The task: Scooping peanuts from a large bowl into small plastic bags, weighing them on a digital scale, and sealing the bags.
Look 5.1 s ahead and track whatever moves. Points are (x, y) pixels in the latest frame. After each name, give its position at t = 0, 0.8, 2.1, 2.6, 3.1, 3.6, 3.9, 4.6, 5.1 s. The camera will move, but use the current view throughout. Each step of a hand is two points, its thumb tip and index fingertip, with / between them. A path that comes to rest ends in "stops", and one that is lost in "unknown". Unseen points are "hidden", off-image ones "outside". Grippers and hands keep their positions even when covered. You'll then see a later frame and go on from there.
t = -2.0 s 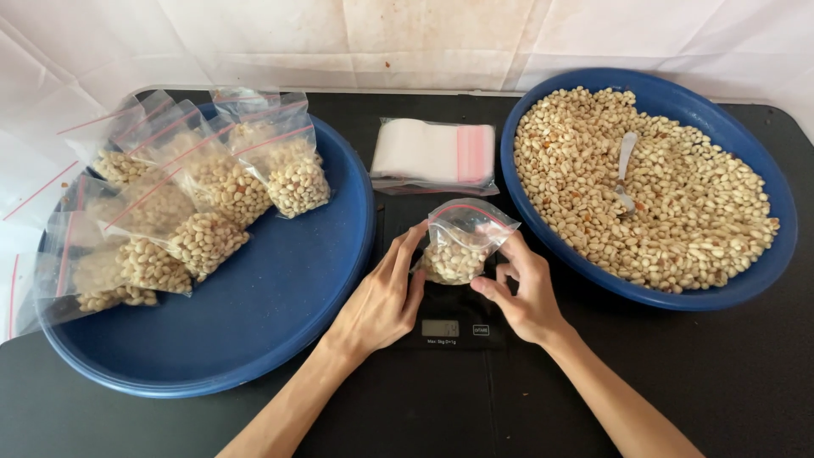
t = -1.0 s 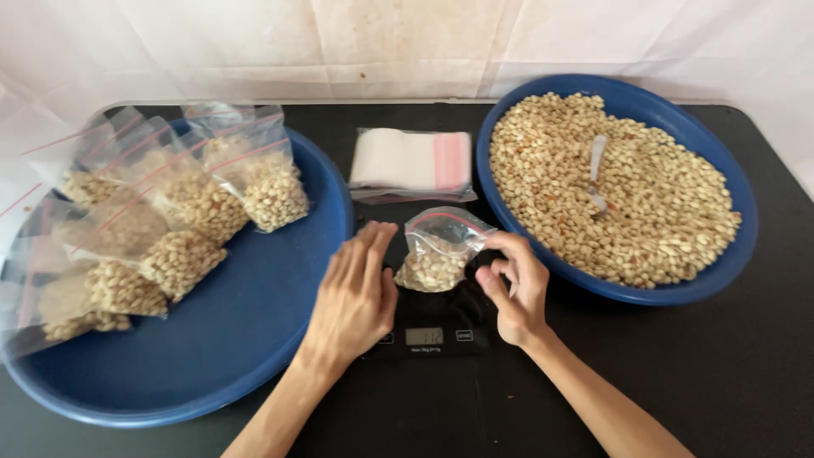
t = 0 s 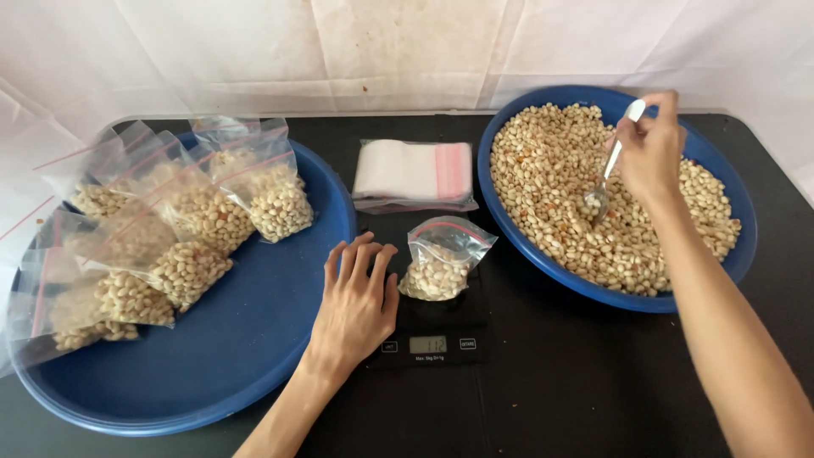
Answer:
metal spoon: (612, 162) (592, 148) (491, 201) (498, 197) (506, 190) (476, 213) (475, 218) (498, 201) (508, 198)
left hand: (392, 276)/(395, 254) (418, 301)/(420, 290) (431, 312)/(446, 295) (427, 309)/(452, 293) (407, 308)/(445, 293) (414, 309)/(449, 293) (413, 312)/(448, 298) (413, 315)/(453, 299) (406, 315)/(449, 297)
right hand: (624, 120)/(635, 112) (651, 113)/(697, 114) (531, 163)/(534, 160) (558, 158)/(563, 154) (560, 153)/(569, 159) (505, 189)/(501, 192) (504, 181)/(503, 181) (552, 161)/(554, 152) (558, 162)/(565, 162)

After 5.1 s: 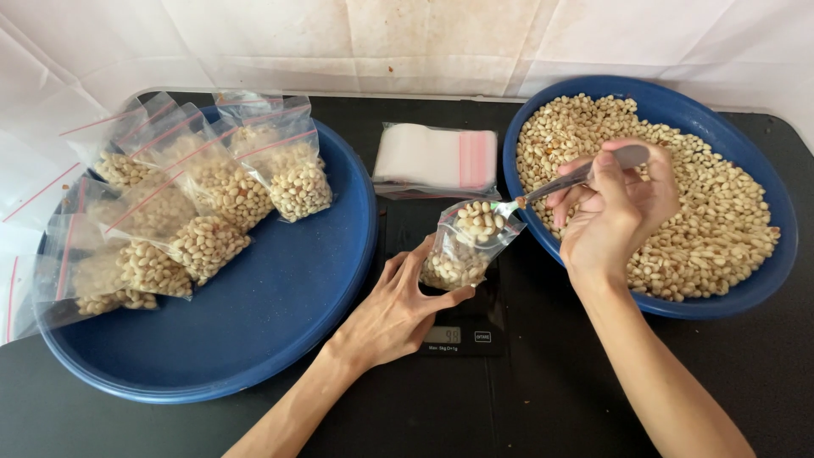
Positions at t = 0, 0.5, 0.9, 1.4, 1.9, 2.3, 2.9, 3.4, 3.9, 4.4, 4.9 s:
metal spoon: (549, 188) (555, 188) (563, 182) (657, 153) (691, 139) (710, 137) (656, 147) (522, 209) (529, 201) (535, 202) (541, 197)
left hand: (423, 303)/(469, 288) (423, 303)/(469, 288) (425, 305)/(470, 290) (425, 305)/(471, 289) (422, 304)/(469, 288) (410, 303)/(424, 291) (410, 287)/(412, 289) (424, 294)/(447, 284) (427, 284)/(456, 284) (427, 284)/(467, 280) (431, 293)/(472, 281)
right hand: (598, 153)/(606, 153) (602, 152)/(613, 156) (607, 151)/(616, 152) (716, 142)/(729, 133) (750, 125)/(738, 122) (792, 118)/(787, 126) (716, 122)/(727, 115) (562, 180)/(559, 179) (572, 156)/(576, 158) (574, 153)/(580, 151) (582, 155)/(588, 148)

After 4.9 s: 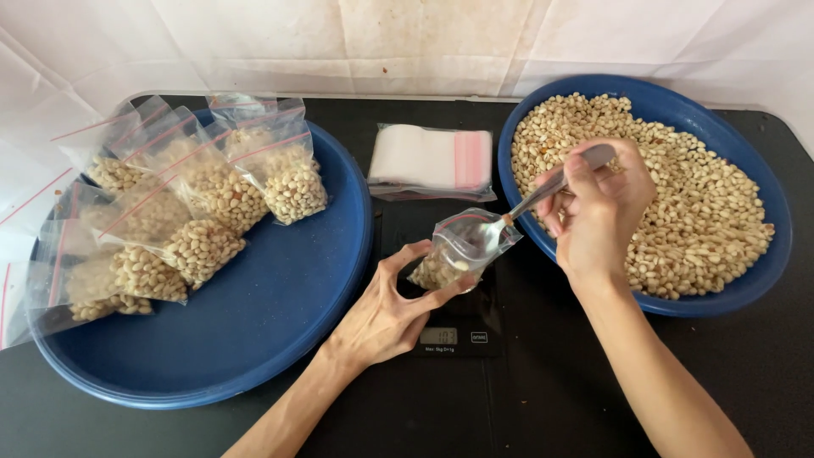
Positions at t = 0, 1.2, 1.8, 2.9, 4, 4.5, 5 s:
metal spoon: (534, 197) (693, 151) (676, 178) stops
left hand: (426, 294)/(467, 282) (418, 297)/(468, 280) (428, 275)/(421, 238) (441, 250)/(439, 223) (447, 239)/(433, 247) (449, 242)/(436, 248) (457, 245)/(447, 249)
right hand: (575, 155)/(581, 148) (741, 118)/(736, 105) (765, 148)/(798, 129) (514, 232)/(509, 226) (484, 241)/(486, 245) (485, 228)/(490, 250) (474, 238)/(474, 250)

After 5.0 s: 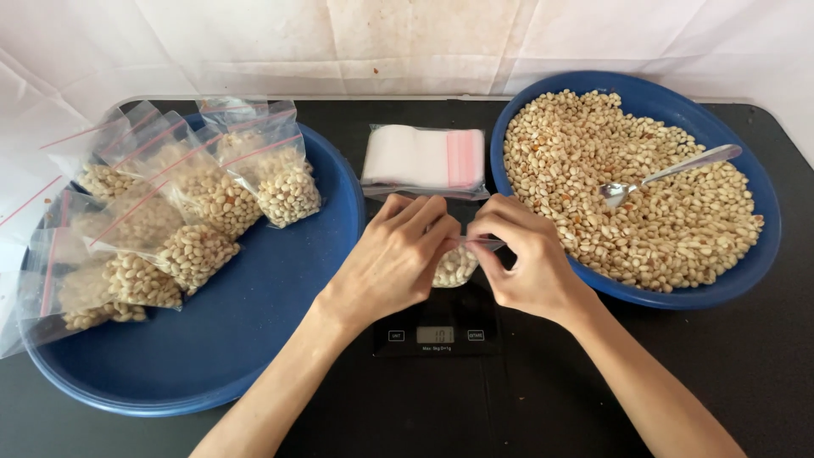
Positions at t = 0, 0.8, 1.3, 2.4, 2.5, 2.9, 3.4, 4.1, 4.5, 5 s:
small zip bag of peanuts: (454, 262) (446, 259) (442, 260) (236, 230) (235, 235) (245, 224) stops
empty clear zip bag: hidden hidden hidden hidden hidden hidden hidden (432, 163) (444, 171) (449, 216)
left hand: (452, 243)/(442, 247) (443, 239)/(434, 237) (430, 240)/(429, 237) (204, 187)/(221, 191) (199, 187)/(214, 192) (222, 195)/(250, 160) (395, 178)/(428, 178) (403, 166)/(413, 165) (394, 168)/(414, 171) (412, 178)/(440, 193)
right hand: (468, 236)/(468, 248) (485, 227)/(483, 245) (481, 227)/(478, 249) (525, 260)/(525, 269) (523, 274)/(522, 280) (525, 292)/(526, 300) (521, 295)/(518, 302) (520, 292)/(518, 300) (527, 286)/(522, 295) (494, 206)/(492, 213)

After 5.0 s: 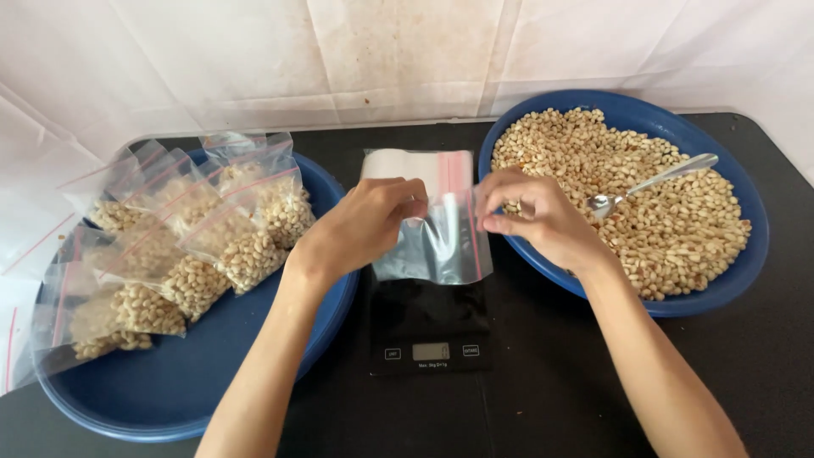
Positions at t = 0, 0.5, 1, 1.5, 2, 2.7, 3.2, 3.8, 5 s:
empty clear zip bag: (435, 237) (453, 223) (455, 219) (456, 213) (453, 218) (451, 185) (442, 183) (452, 197) (442, 189)
left hand: (399, 202)/(426, 215) (455, 198)/(439, 207) (444, 191)/(441, 222) (451, 204)/(452, 216) (456, 199)/(443, 214) (433, 198)/(426, 210) (446, 208)/(441, 203) (469, 242)/(467, 150) (450, 231)/(453, 156)
right hand: (477, 225)/(476, 232) (454, 205)/(464, 205) (437, 214)/(454, 217) (448, 208)/(458, 212) (455, 208)/(456, 222) (459, 206)/(476, 220) (450, 208)/(439, 202) (455, 200)/(446, 197) (452, 214)/(441, 201)

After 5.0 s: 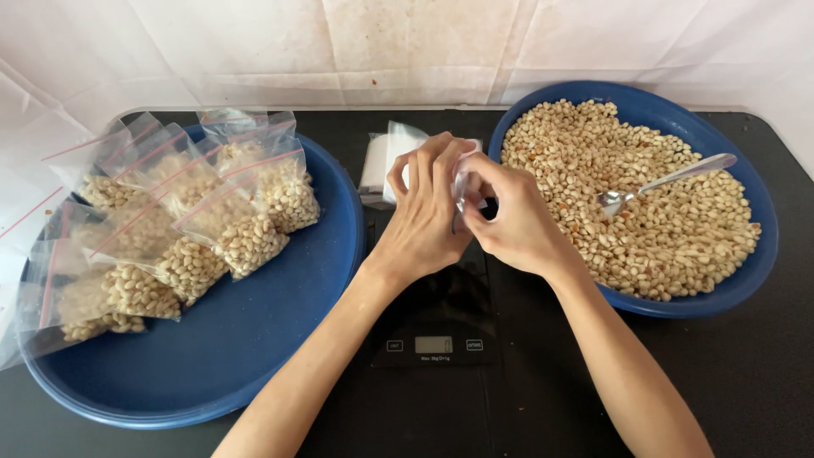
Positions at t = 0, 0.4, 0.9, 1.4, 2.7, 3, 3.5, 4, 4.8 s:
metal spoon: (664, 179) (664, 179) (664, 179) (664, 179) (664, 179) (664, 179) (664, 179) (667, 180) (712, 158)
empty clear zip bag: (455, 178) (453, 177) (448, 165) (450, 168) (459, 193) (459, 194) (449, 201) (504, 191) (546, 195)
left hand: (460, 221)/(470, 144) (461, 217)/(465, 146) (505, 243)/(458, 127) (450, 184)/(434, 202) (464, 223)/(469, 138) (448, 232)/(467, 144) (462, 207)/(459, 168) (529, 217)/(510, 164) (572, 210)/(560, 160)
right hand: (465, 204)/(454, 190) (460, 209)/(445, 184) (476, 186)/(471, 149) (466, 183)/(469, 143) (479, 188)/(450, 175) (468, 223)/(448, 167) (674, 133)/(703, 105) (667, 162)/(650, 166) (726, 149)/(722, 132)

